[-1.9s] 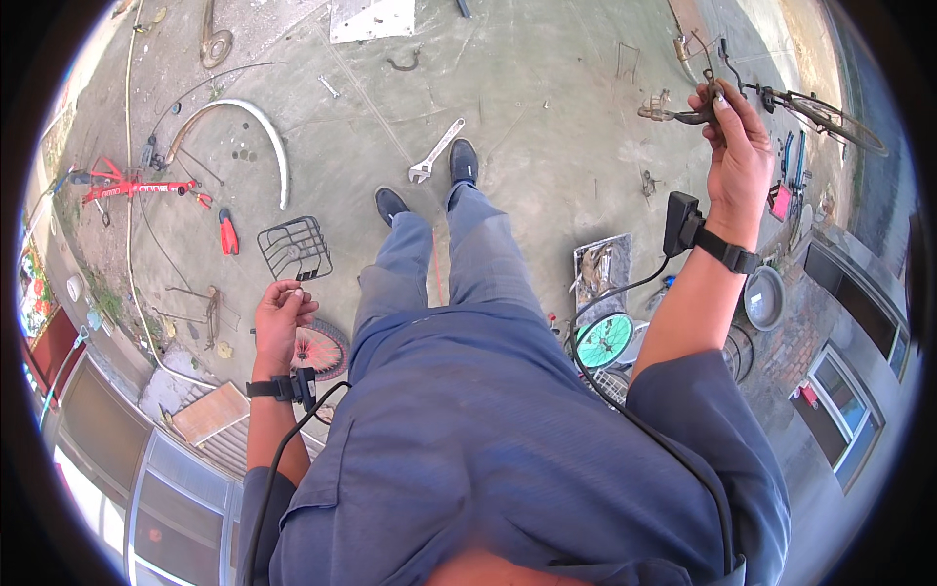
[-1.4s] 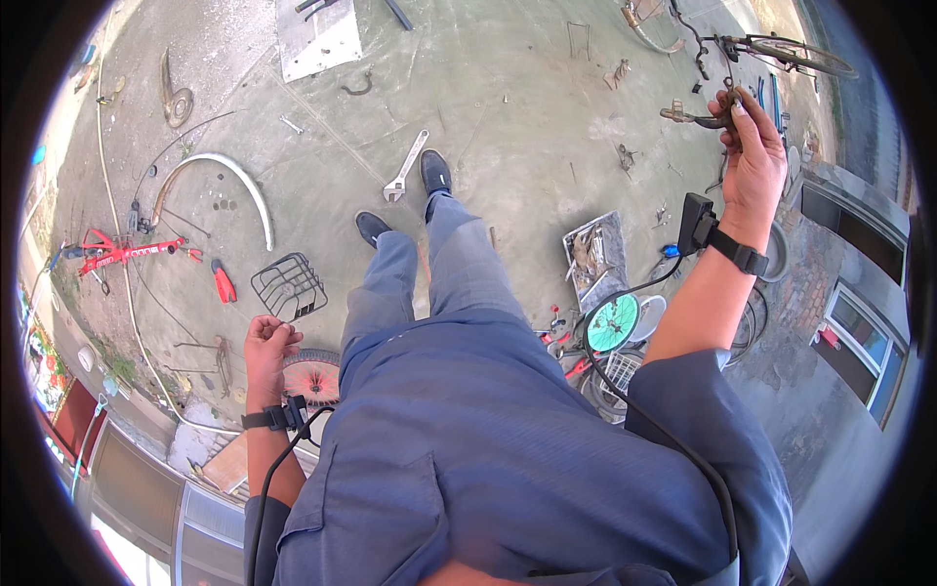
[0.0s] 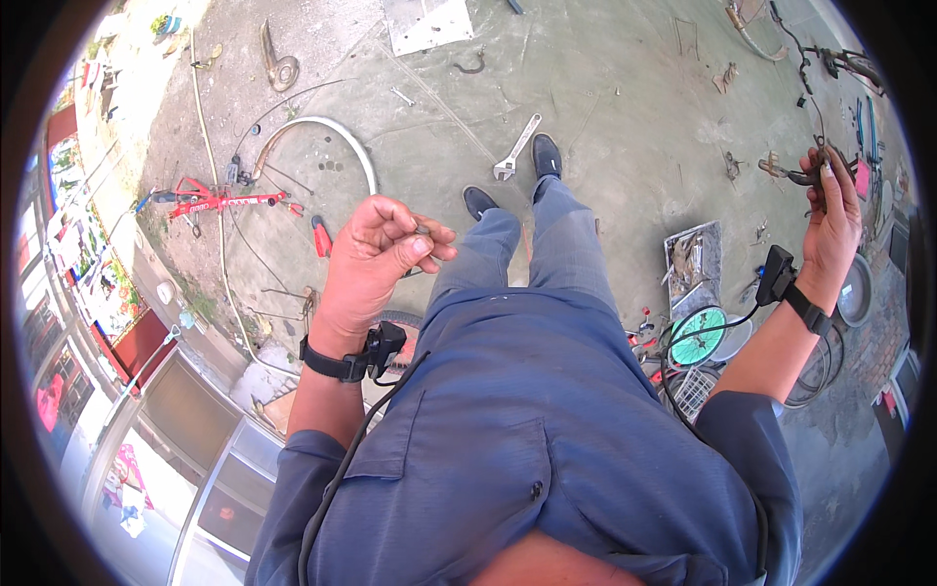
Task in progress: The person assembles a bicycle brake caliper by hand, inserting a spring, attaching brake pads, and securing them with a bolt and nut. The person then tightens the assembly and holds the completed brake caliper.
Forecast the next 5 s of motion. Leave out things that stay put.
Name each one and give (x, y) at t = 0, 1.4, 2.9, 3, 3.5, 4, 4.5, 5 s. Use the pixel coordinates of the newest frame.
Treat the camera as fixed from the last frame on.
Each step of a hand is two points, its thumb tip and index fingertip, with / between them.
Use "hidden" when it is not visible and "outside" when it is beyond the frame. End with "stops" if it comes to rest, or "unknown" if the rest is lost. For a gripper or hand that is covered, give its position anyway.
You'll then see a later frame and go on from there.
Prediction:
dark metal brake caliper arm with pad: (802, 177) (669, 27) outside outside outside (312, 33) (296, 131) (379, 155)
rusty wire brake spring: (820, 132) outside outside outside outside (292, 1) (282, 100) (360, 113)
left hand: (427, 237)/(410, 223) (388, 330)/(388, 319) (292, 263)/(294, 250) (288, 257)/(290, 245) (285, 268)/(290, 256) (284, 287)/(287, 277) (299, 299)/(305, 289) (316, 298)/(326, 292)
right hand: (827, 172)/(824, 148) outside outside unknown

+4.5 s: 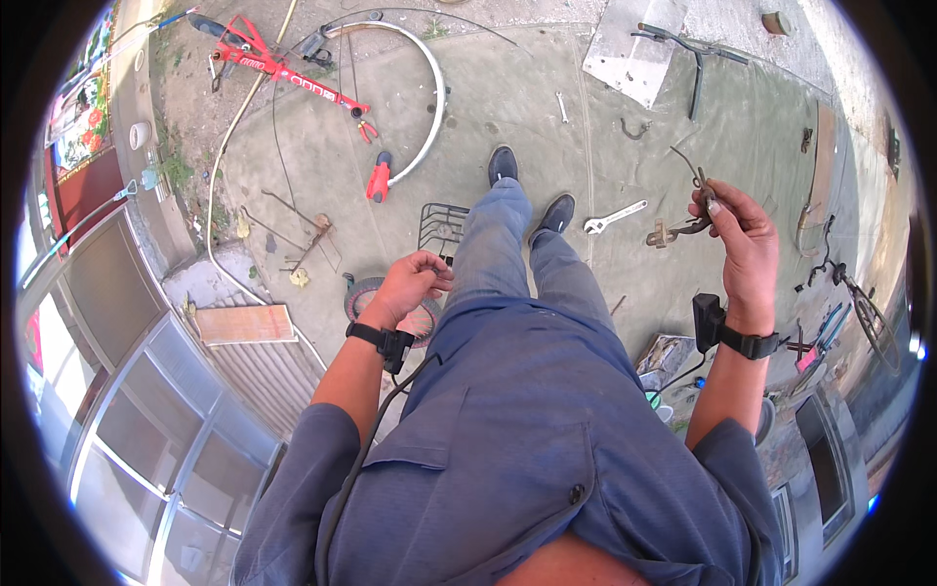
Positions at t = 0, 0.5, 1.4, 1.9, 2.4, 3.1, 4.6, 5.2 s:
dark metal brake caliper arm with pad: (694, 226) (703, 283) (721, 319) (715, 328) (713, 331) hidden (722, 317) (726, 316)
rusty wire brake spring: (694, 174) (709, 240) (734, 282) (730, 295) (727, 297) hidden (735, 283) (738, 280)
left hand: (431, 278)/(444, 270) (459, 288)/(471, 287) (493, 298)/(495, 289) (493, 291)/(489, 286) (484, 290)/(484, 280) (488, 278)/(485, 277) (487, 273)/(484, 268) (490, 272)/(487, 266)
right hand: (713, 209)/(710, 185) (722, 269)/(720, 249) (738, 311)/(740, 292) (735, 320)/(736, 303) (730, 323)/(732, 305) unknown

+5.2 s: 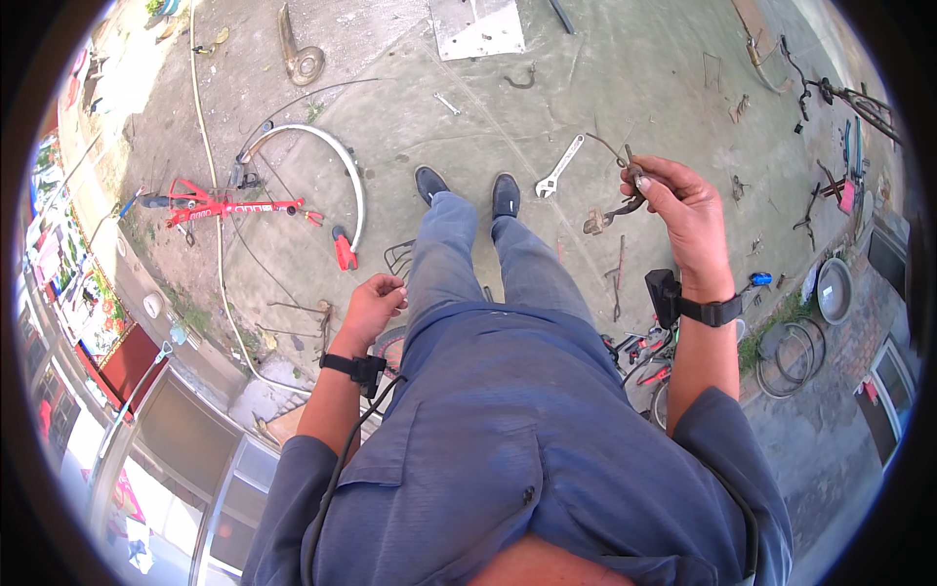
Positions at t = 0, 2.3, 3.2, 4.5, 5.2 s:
dark metal brake caliper arm with pad: (630, 205) hidden (631, 204) (493, 98) (481, 86)
rusty wire brake spring: (616, 155) hidden (622, 156) (480, 82) (466, 74)
left hand: (403, 291)/(402, 287) (403, 287)/(400, 280) (399, 268)/(394, 264) (444, 100)/(449, 96) (462, 80)/(464, 77)

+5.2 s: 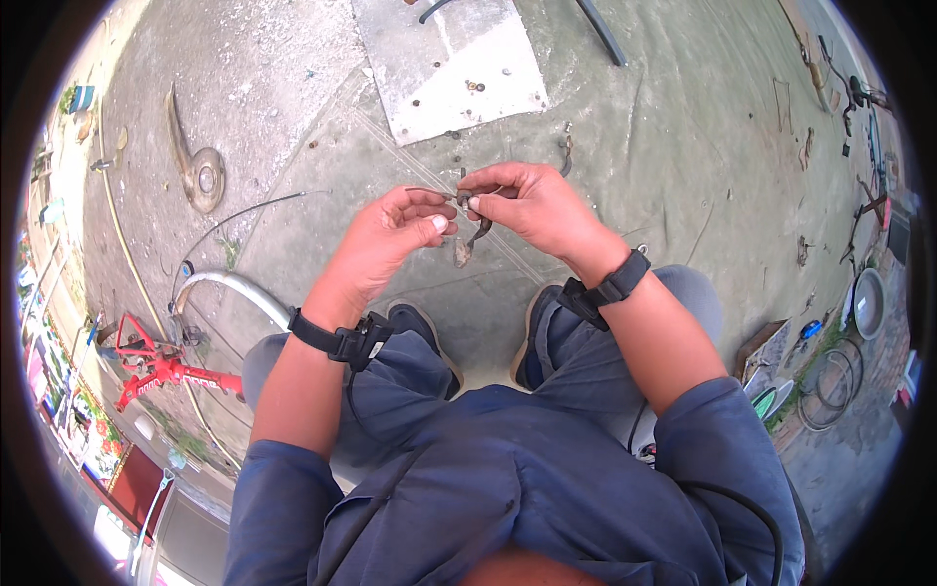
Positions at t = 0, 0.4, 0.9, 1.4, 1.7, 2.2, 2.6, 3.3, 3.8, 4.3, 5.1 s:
dark metal brake caliper arm with pad: (480, 224) (458, 227) (455, 234) (456, 236) (453, 231) (454, 230) (449, 220) (413, 200) (411, 198) (416, 196) (419, 188)
rusty wire brake spring: (444, 198) (416, 208) (419, 215) (414, 217) (407, 215) (407, 217) (400, 220) (371, 207) stops
left hand: (436, 219)/(442, 202) (427, 222)/(427, 190) (443, 231)/(444, 193) (440, 232)/(442, 203) (436, 226)/(439, 199) (434, 227)/(439, 202) (425, 226)/(427, 201) (373, 208)/(386, 184) (374, 211)/(380, 182) (390, 214)/(384, 183) (401, 214)/(391, 182)
right hand: (478, 203)/(465, 187) (450, 209)/(438, 193) (456, 213)/(449, 194) (453, 211)/(447, 191) (452, 204)/(443, 190) (450, 206)/(443, 195) (464, 159)/(444, 185) (472, 148)/(448, 177) (455, 176)/(439, 191) (442, 213)/(430, 207) (444, 202)/(432, 194)

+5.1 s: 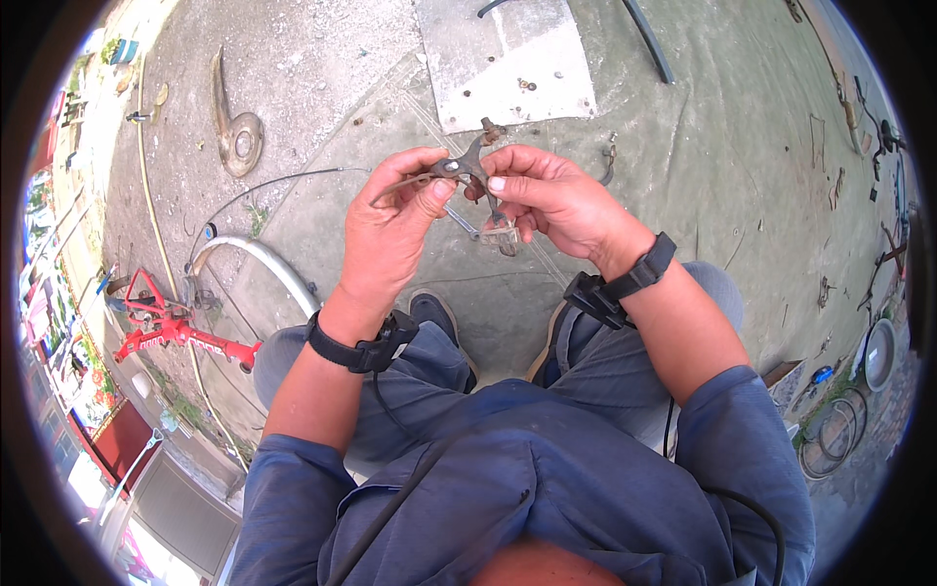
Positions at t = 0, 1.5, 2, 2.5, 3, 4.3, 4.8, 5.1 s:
dark metal brake caliper arm with pad: (470, 164) (490, 150) (488, 146) (492, 147) (473, 169) (473, 167) (471, 160) (467, 158)
left hand: (450, 186)/(442, 154) (426, 176)/(423, 149) (423, 176)/(421, 150) (421, 176)/(419, 149) (446, 191)/(443, 163) (448, 180)/(448, 155) (438, 167)/(447, 150) (441, 170)/(447, 153)

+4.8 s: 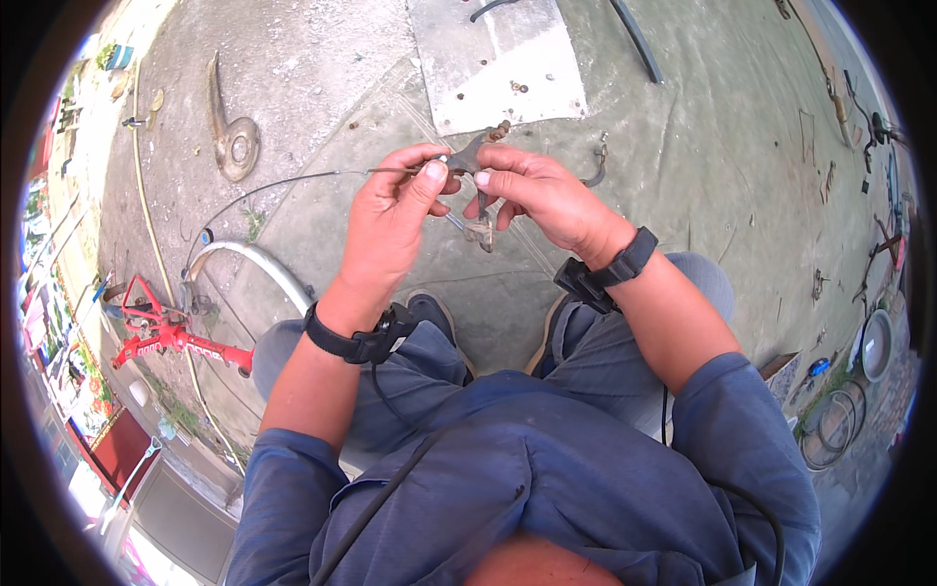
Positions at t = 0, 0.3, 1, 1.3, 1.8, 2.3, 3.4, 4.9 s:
dark metal brake caliper arm with pad: (467, 160) (463, 158) (466, 160) (466, 160) (468, 166) (457, 158) (371, 212) (458, 164)
rusty wire brake spring: (411, 170) (411, 171) (421, 178) (423, 180) (435, 192) (419, 180) (338, 238) (414, 188)
left hand: (435, 167)/(444, 151) (438, 169)/(443, 153) (447, 178)/(443, 157) (450, 183)/(443, 157) (464, 189)/(457, 160) (443, 179)/(438, 152) (354, 239)/(345, 214) (441, 189)/(437, 159)
right hand: (481, 178)/(468, 167) (481, 173)/(465, 178) (471, 191)/(463, 174) (471, 194)/(470, 174) (475, 190)/(465, 185) (480, 182)/(465, 172) (520, 93)/(524, 87) (475, 188)/(463, 156)

